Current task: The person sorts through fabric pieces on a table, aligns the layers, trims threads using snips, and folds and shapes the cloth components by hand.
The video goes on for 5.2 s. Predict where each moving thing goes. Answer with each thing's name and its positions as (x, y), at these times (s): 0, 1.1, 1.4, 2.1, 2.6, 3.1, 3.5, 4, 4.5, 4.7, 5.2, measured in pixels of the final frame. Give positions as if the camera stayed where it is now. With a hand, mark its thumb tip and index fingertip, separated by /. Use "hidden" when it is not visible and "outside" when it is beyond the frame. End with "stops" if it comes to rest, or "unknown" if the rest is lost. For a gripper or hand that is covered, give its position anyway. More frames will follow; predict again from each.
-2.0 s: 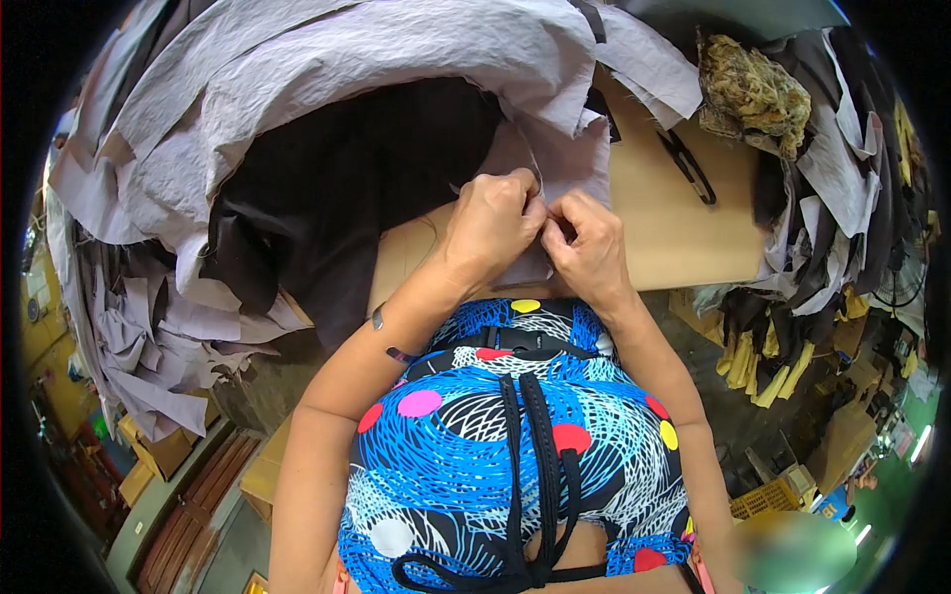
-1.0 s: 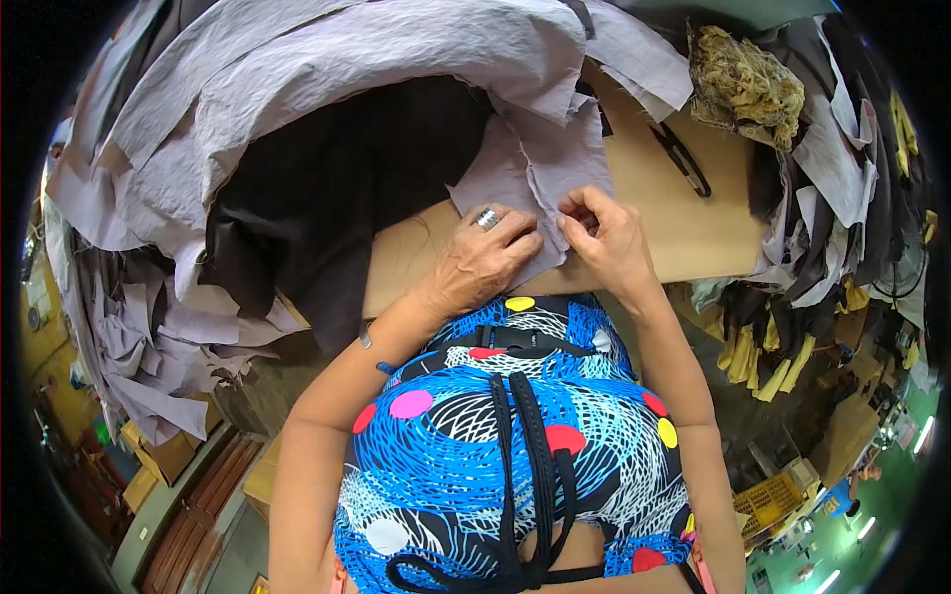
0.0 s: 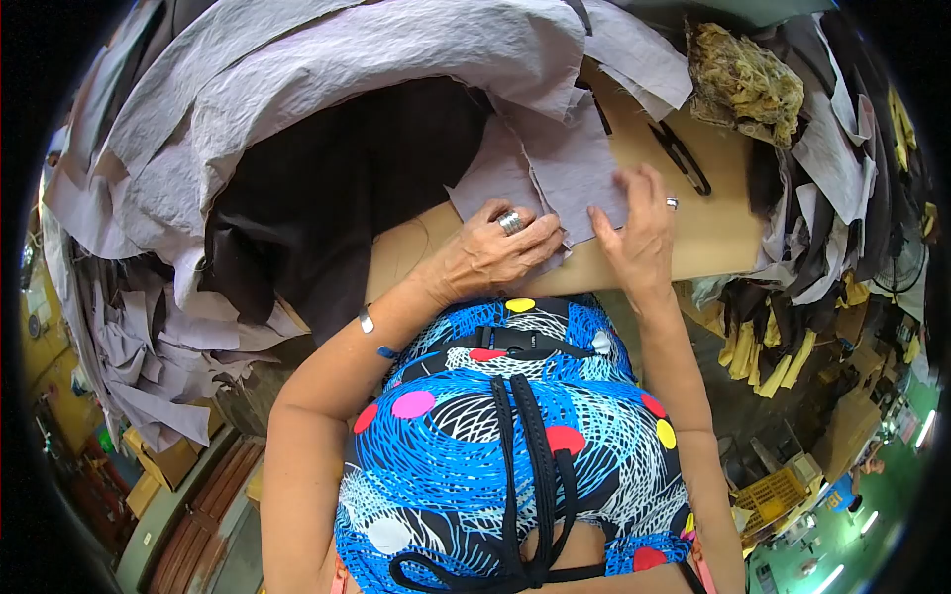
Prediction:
left hand: (528, 262)/(559, 235) (529, 262)/(561, 247) (530, 267)/(561, 254) (537, 271)/(568, 254) (539, 273)/(565, 255) (538, 272)/(571, 247) (536, 265)/(567, 235) (532, 251)/(556, 216) stops
right hand: (602, 205)/(614, 175) (619, 218)/(618, 193) (579, 263)/(584, 253) (594, 263)/(586, 248) (591, 274)/(580, 252) (631, 233)/(635, 208) (616, 199)/(619, 158) (617, 182)/(609, 145) (619, 184)/(600, 149) (614, 173)/(600, 134) (683, 177)/(690, 150)

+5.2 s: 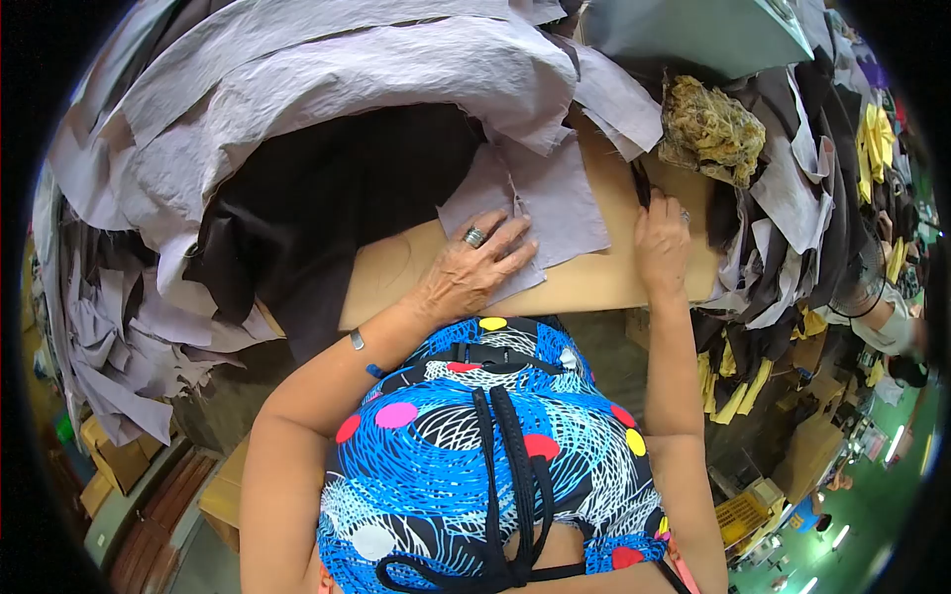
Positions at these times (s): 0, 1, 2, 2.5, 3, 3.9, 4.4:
black thread snips: (640, 181) (523, 202) (547, 227) (526, 204) (522, 171) (545, 227) (533, 208)
seamed lavender fabric piece: (528, 193) (506, 189) (523, 204) (513, 204) (511, 207) (523, 211) (516, 214)
left hand: (505, 271)/(531, 243) (504, 278)/(526, 248) (514, 291)/(540, 255) (516, 294)/(531, 270) (516, 298)/(531, 278) (522, 298)/(540, 263) (520, 296)/(536, 270)
right hand: (646, 213)/(654, 188) (538, 220)/(534, 193) (566, 247)/(562, 219) (543, 225)/(542, 199) (535, 192)/(535, 165) (558, 245)/(559, 223) (548, 229)/(550, 207)

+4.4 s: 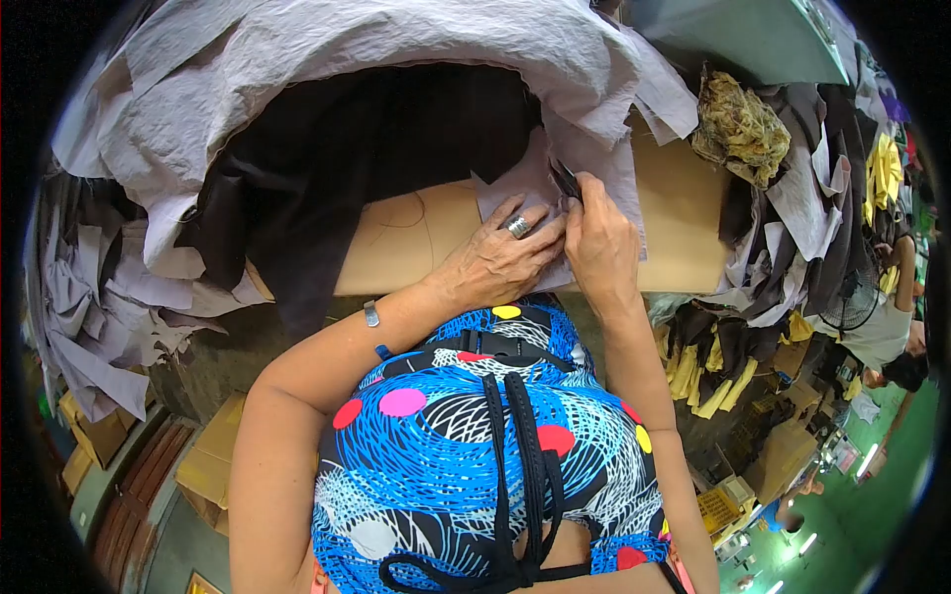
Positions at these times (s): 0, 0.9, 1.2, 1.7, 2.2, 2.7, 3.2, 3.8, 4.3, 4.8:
black thread snips: (565, 178) (559, 141) (557, 125) (577, 131) (582, 124) (646, 178) (681, 182) stops
seamed lavender fabric piece: (541, 184) (537, 179) (538, 183) (559, 265) (548, 247) (580, 197) (553, 182) (541, 188) (548, 203) (522, 194)
large lavender and black fabric layers: (309, 45) (309, 45) (309, 45) (309, 45) (309, 45) (309, 45) (335, 35) (321, 31) (327, 51) (299, 33)
left hand: (537, 270)/(557, 244) (535, 273)/(548, 252) (538, 277)/(550, 254) (536, 276)/(558, 253) (525, 232)/(544, 205) (525, 224)/(549, 203) (489, 133)/(498, 89) (330, 69)/(330, 40) (412, 134)/(437, 96) (329, 53)/(329, 22)
right hand: (577, 202)/(581, 180) (564, 163)/(571, 139) (568, 144)/(573, 119) (581, 149)/(589, 123) (578, 145)/(587, 117) (643, 194)/(652, 177) (615, 176)/(631, 148) (613, 178)/(605, 145) (605, 181)/(600, 153) (599, 177)/(591, 153)

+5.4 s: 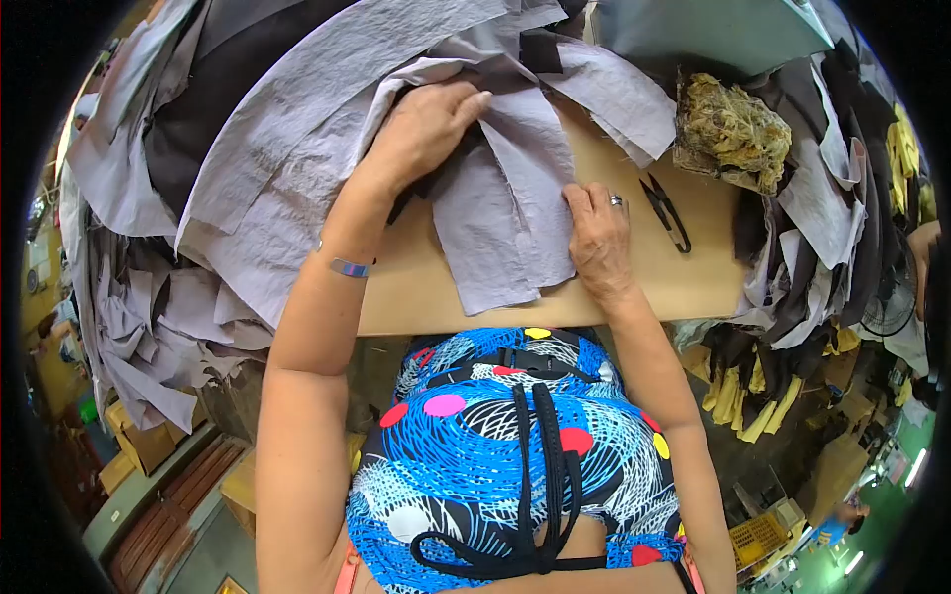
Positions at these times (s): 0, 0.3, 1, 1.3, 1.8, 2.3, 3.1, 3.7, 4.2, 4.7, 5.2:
seamed lavender fabric piece: (508, 211) (511, 212) (551, 222) (550, 219) (549, 223) (548, 219) (546, 224) (541, 216) (545, 228) (541, 228) (537, 240)
large lavender and black fabric layers: (305, 141) (296, 145) (330, 146) stops
left hand: (484, 102)/(478, 99) (479, 121)/(479, 98) (512, 257)/(532, 240) (510, 258)/(541, 242) (506, 254)/(536, 232) (511, 265)/(538, 240) (507, 249)/(534, 224) (515, 265)/(541, 244) (498, 228)/(533, 209) (495, 221)/(530, 198) (501, 222)/(534, 199)
right hand: (580, 212)/(570, 196) (586, 213)/(573, 194) (588, 193)/(585, 155) (588, 194)/(577, 160) (587, 191)/(577, 165) (586, 194)/(574, 167) (584, 179)/(572, 152) (586, 183)/(572, 154) (585, 165)/(573, 135) (585, 169)/(571, 139) (549, 210)/(555, 152)

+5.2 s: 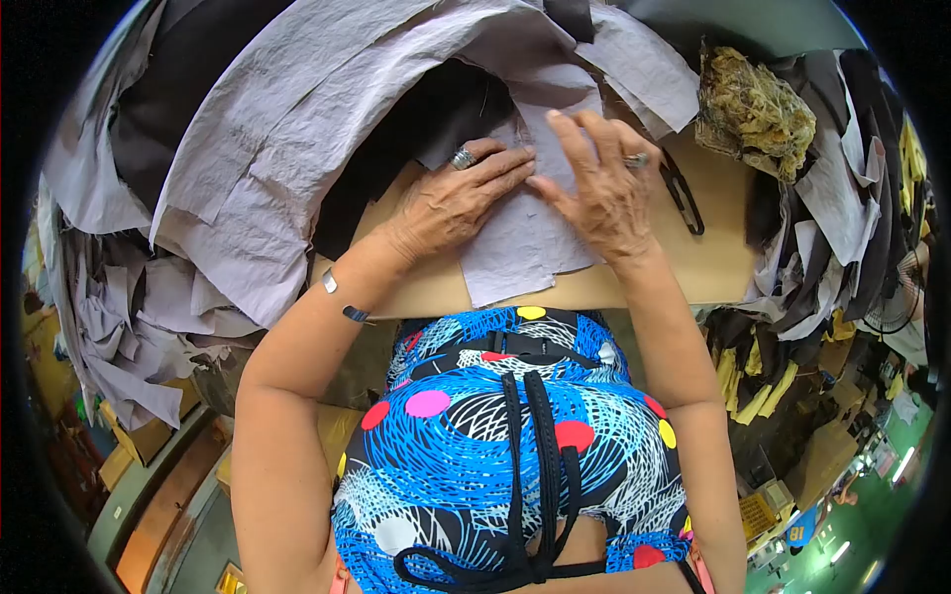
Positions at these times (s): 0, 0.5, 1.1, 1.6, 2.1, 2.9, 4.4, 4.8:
seamed lavender fabric piece: (532, 214) (544, 202) (545, 196) (546, 201) (544, 201) (534, 202) stops
large lavender and black fabric layers: (285, 119) (285, 119) (285, 119) (285, 119) (285, 119) (285, 119) (321, 115) (318, 117)
left hand: (492, 194)/(530, 168) (497, 195)/(535, 171) (484, 171)/(527, 150) (481, 176)/(529, 154) (487, 164)/(531, 142) (486, 171)/(525, 150) (525, 44)/(533, 31) (512, 44)/(513, 32)
right hand: (546, 181)/(556, 116) (570, 257)/(567, 196) (592, 110)/(595, 81) (588, 112)/(590, 82) (586, 113)/(589, 83) (555, 238)/(571, 148) (581, 193)/(571, 160) (579, 197)/(562, 163)

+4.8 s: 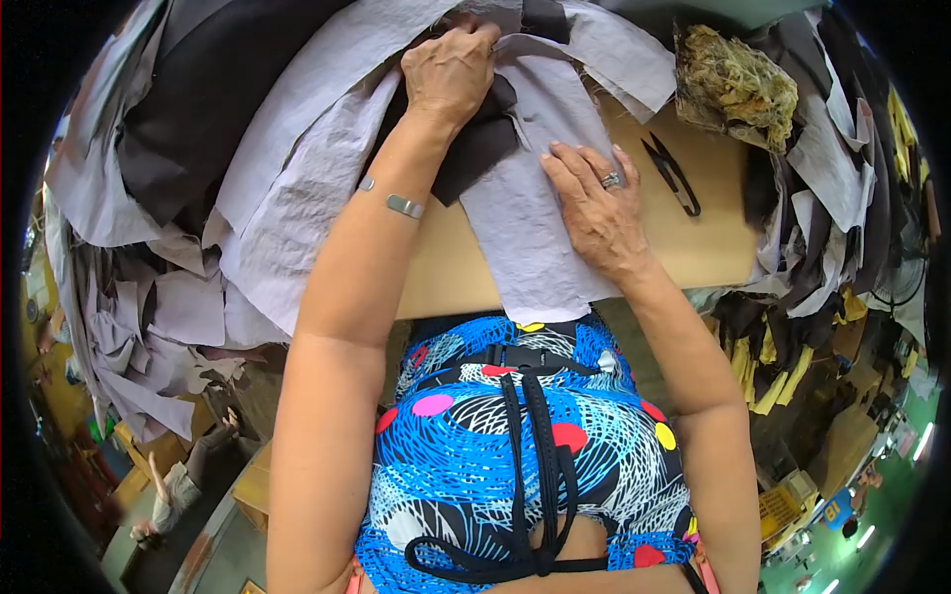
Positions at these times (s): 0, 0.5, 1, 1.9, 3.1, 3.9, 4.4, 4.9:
seamed lavender fabric piece: (528, 208) (529, 207) (534, 212) (519, 211) (514, 217) (506, 214) (523, 225) (512, 225)
left hand: (489, 50)/(489, 38) (501, 67)/(497, 53) (494, 156)/(492, 132) (479, 114)/(468, 70) (421, 155)/(443, 121) (460, 146)/(458, 127) (443, 169)/(447, 135) (429, 145)/(420, 107)
right hand: (568, 193)/(548, 161) (569, 195)/(550, 166) (565, 176)/(553, 144) (548, 150)/(531, 113) (526, 160)/(507, 126) (520, 143)/(512, 124) (548, 91)/(557, 47) (551, 129)/(543, 91)

